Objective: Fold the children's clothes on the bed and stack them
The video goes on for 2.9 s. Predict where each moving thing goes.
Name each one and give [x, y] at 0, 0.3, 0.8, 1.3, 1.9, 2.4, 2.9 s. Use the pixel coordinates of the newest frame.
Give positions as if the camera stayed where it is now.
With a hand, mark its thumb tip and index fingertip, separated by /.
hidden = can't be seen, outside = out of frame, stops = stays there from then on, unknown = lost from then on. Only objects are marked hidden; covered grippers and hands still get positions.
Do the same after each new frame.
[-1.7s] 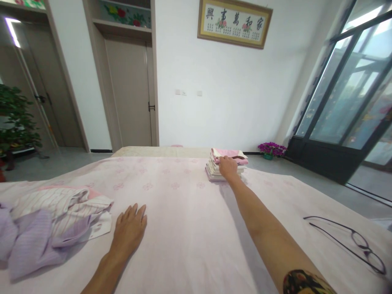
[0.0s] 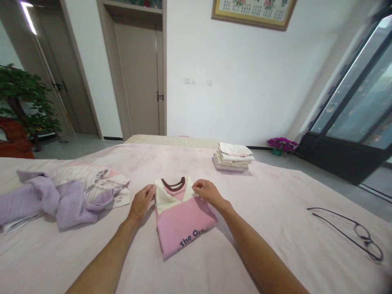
pink and cream shirt with brown collar: [182, 217] [181, 218] [181, 218] [167, 190] [177, 218] [124, 202] [76, 188]
left hand: [155, 187]/[158, 192] [160, 192]/[158, 196] [162, 189]/[163, 182] [132, 162]/[131, 150] [178, 213]/[180, 203] unknown
right hand: [196, 190]/[193, 190] [188, 205]/[196, 210] [187, 195]/[189, 199] [212, 168]/[213, 174] [207, 167]/[207, 175] [207, 171]/[205, 176] [211, 181]/[209, 186]

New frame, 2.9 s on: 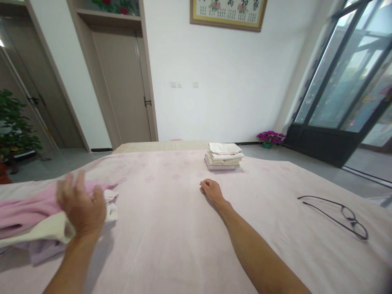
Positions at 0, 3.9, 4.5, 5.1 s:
cream patterned shirt with purple collar: hidden [224, 154] [223, 154] [216, 154]
left hand: [118, 184]/[104, 168] [151, 198]/[148, 185] [156, 205]/[155, 196] [155, 204]/[156, 196]
right hand: [203, 183]/[202, 188] [212, 186]/[208, 178] [219, 166]/[215, 162] [220, 153]/[219, 152]

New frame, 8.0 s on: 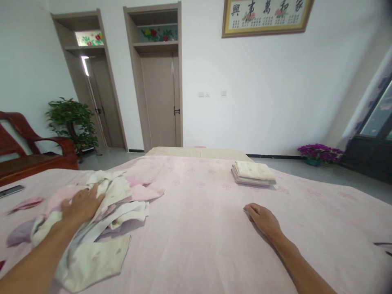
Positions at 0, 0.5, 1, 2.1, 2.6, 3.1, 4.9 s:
cream patterned pants: [254, 171] [254, 171] [254, 171] [246, 177] [234, 191] [232, 198] hidden
left hand: [104, 187]/[96, 183] [171, 200]/[169, 192] [188, 211]/[184, 199] [186, 210]/[184, 200] [185, 209]/[183, 201] [184, 209]/[187, 205] unknown
right hand: [247, 207]/[246, 214] [249, 206]/[247, 212] [250, 187]/[248, 181] [256, 164]/[249, 169] [239, 208]/[237, 196] [244, 180]/[240, 182] [241, 213]/[235, 208]

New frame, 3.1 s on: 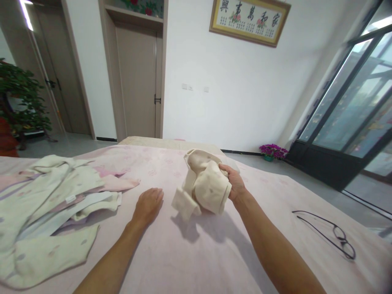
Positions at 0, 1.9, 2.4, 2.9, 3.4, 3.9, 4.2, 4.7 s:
cream patterned pants: [204, 184] hidden hidden hidden [56, 173] stops
right hand: [215, 168]/[211, 170] [211, 197]/[206, 193] [210, 197]/[206, 194] [210, 197]/[205, 194] [212, 194]/[207, 190] [217, 176]/[215, 175] [218, 175]/[216, 173] [231, 147]/[228, 148]

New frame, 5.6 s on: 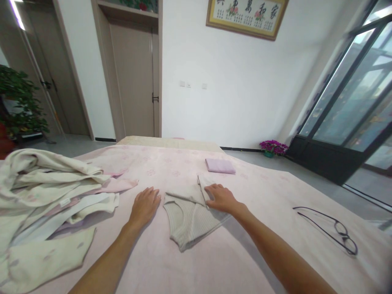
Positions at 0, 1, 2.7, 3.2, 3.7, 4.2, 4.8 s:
gray striped shirt: [193, 214] [203, 211] hidden hidden [58, 186] stops
right hand: [210, 200]/[206, 189] [214, 191]/[212, 189] [251, 192]/[248, 191] [246, 193]/[242, 192] [240, 195]/[237, 195] [216, 182]/[215, 178] [211, 175]/[212, 173]

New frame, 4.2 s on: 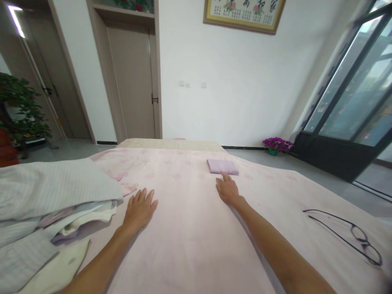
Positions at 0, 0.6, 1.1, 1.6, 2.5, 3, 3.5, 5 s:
lilac pants: [222, 167] [223, 166] [215, 163] [213, 182] [204, 189] [213, 174] [210, 195] [56, 182]
left hand: [155, 202]/[152, 192] [155, 201]/[152, 192] [154, 200]/[153, 191] [153, 201]/[152, 192] [152, 201]/[152, 193] [153, 201]/[154, 193] [173, 207]/[169, 187] [19, 186]/[26, 162]
right hand: [218, 185]/[217, 180] [213, 177]/[213, 175] [224, 150]/[220, 154] [229, 160]/[229, 159] [205, 181]/[211, 185] [223, 143]/[222, 152] [218, 134]/[219, 144] [213, 204]/[207, 203]

